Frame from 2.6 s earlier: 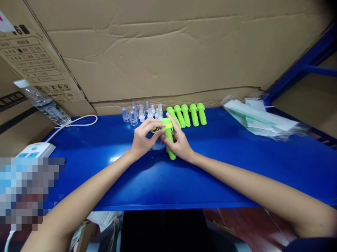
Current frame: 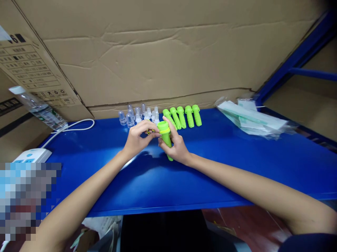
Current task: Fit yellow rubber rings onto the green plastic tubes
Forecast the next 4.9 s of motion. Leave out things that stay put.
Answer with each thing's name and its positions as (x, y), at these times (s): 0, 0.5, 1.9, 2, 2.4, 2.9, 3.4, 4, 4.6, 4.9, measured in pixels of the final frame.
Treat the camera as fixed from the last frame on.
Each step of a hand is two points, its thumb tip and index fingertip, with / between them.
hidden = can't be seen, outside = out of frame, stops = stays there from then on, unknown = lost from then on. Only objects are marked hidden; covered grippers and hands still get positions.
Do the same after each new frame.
green plastic tube: (166, 139) (166, 140) (165, 142) (166, 141) (164, 140) (162, 135) (164, 133) stops
yellow rubber ring: (165, 131) (164, 131) (163, 130) (163, 129) (162, 129) (160, 123) (161, 124) (162, 126) stops
left hand: (162, 134)/(159, 133) (161, 134)/(157, 133) (160, 130)/(156, 131) (160, 131)/(155, 129) (159, 130)/(158, 128) (156, 127)/(155, 124) (158, 129)/(157, 127) (158, 130)/(158, 130) (160, 131)/(157, 125) (160, 133)/(156, 125)
right hand: (160, 140)/(161, 118) (159, 140)/(159, 119) (157, 141)/(161, 121) (157, 141)/(163, 122) (155, 140)/(162, 124) (162, 130)/(160, 134) (164, 131)/(162, 135) (163, 134)/(161, 138) (166, 131)/(161, 135) (162, 135)/(165, 124)

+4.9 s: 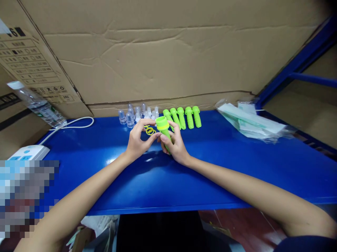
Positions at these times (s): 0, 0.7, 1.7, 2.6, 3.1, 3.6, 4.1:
green plastic tube: (165, 133) (166, 132) (166, 133) (167, 130) (165, 131) (168, 126) (165, 125)
left hand: (160, 133)/(156, 125) (158, 134)/(163, 129) (154, 131)/(163, 126) (155, 132)/(163, 123) (156, 133)/(161, 124) (157, 134)/(164, 126) (161, 134)/(158, 120)
right hand: (162, 135)/(165, 124) (165, 133)/(165, 123) (160, 136)/(166, 123) (163, 131)/(161, 131) (163, 132)/(164, 130) (166, 129)/(165, 123) (169, 126)/(167, 122)

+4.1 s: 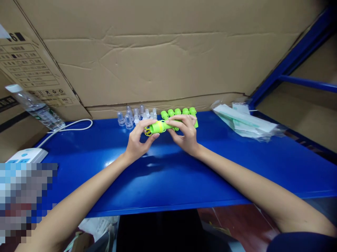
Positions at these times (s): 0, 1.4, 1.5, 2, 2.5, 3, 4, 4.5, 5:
yellow rubber ring: (161, 127) (163, 113) (161, 116) stops
green plastic tube: (165, 115) (165, 115) (165, 115) (165, 115) (165, 115) (165, 115) (175, 127) (159, 120) (153, 124)
yellow rubber ring: hidden hidden hidden hidden hidden (147, 127) (148, 128) (140, 124) (142, 123)
left hand: (159, 135)/(156, 122) (149, 127)/(152, 120) (149, 127)/(152, 120) (148, 135)/(150, 132) (148, 138)/(151, 134) (146, 135)/(153, 126) (148, 127)/(144, 121) (144, 122)/(140, 117) (143, 122)/(145, 119)
right hand: (167, 127)/(164, 123) (169, 124)/(167, 116) (168, 125)/(166, 117) (161, 132)/(160, 125) (161, 130)/(159, 124) (168, 126)/(166, 122) (171, 126)/(172, 118) (166, 125)/(162, 114) (164, 128)/(160, 123)

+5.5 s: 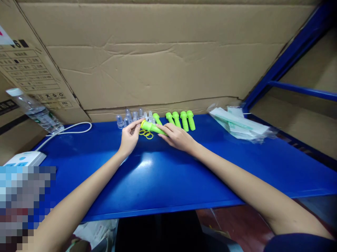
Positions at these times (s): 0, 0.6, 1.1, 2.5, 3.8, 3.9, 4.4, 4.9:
green plastic tube: (154, 129) (155, 130) (154, 131) (164, 137) (167, 138) stops
yellow rubber ring: (143, 124) (144, 124) (144, 125) (158, 123) (162, 121) stops
left hand: (142, 124)/(145, 120) (147, 127)/(146, 120) (144, 127)/(145, 121) (155, 139)/(159, 120) (158, 144)/(161, 122) (159, 144)/(161, 122) (160, 138)/(160, 121) (161, 140)/(163, 123)
right hand: (159, 135)/(155, 126) (159, 137)/(155, 127) (158, 138)/(155, 128) (157, 138)/(159, 121) (158, 134)/(164, 124) (158, 135)/(165, 124) (159, 135)/(164, 119) (159, 135)/(163, 118)

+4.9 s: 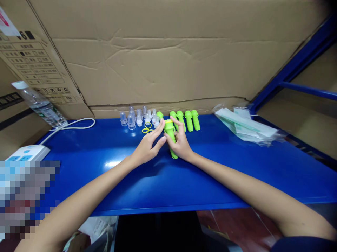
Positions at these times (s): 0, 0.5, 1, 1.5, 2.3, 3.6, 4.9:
green plastic tube: (171, 139) (171, 137) (171, 136) (171, 137) (172, 135) (165, 133) (165, 129)
left hand: (166, 139)/(169, 121) (165, 138)/(167, 122) (165, 139)/(166, 123) (165, 139)/(167, 121) (166, 142)/(170, 125) (164, 139)/(164, 117) (159, 137)/(163, 119)
right hand: (164, 134)/(168, 117) (163, 134)/(169, 122) (163, 134)/(169, 124) (165, 134)/(167, 118) stops

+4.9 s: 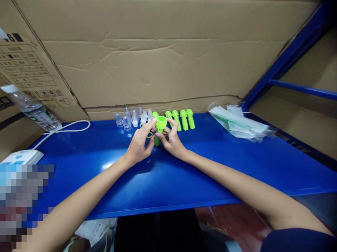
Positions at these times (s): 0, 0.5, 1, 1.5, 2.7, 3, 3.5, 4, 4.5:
green plastic tube: (160, 130) (159, 130) (158, 130) (158, 131) (160, 138) stops
left hand: (154, 137)/(157, 119) (154, 138)/(156, 119) (153, 138)/(155, 118) (153, 138)/(154, 119) (153, 140)/(155, 128) (153, 139)/(155, 128) (154, 140)/(157, 128) (153, 139)/(153, 128) (153, 139)/(154, 129)
right hand: (157, 134)/(162, 118) (156, 137)/(159, 116) (155, 135)/(157, 116) (156, 134)/(157, 121) (155, 139)/(159, 130) (155, 139)/(159, 126) stops

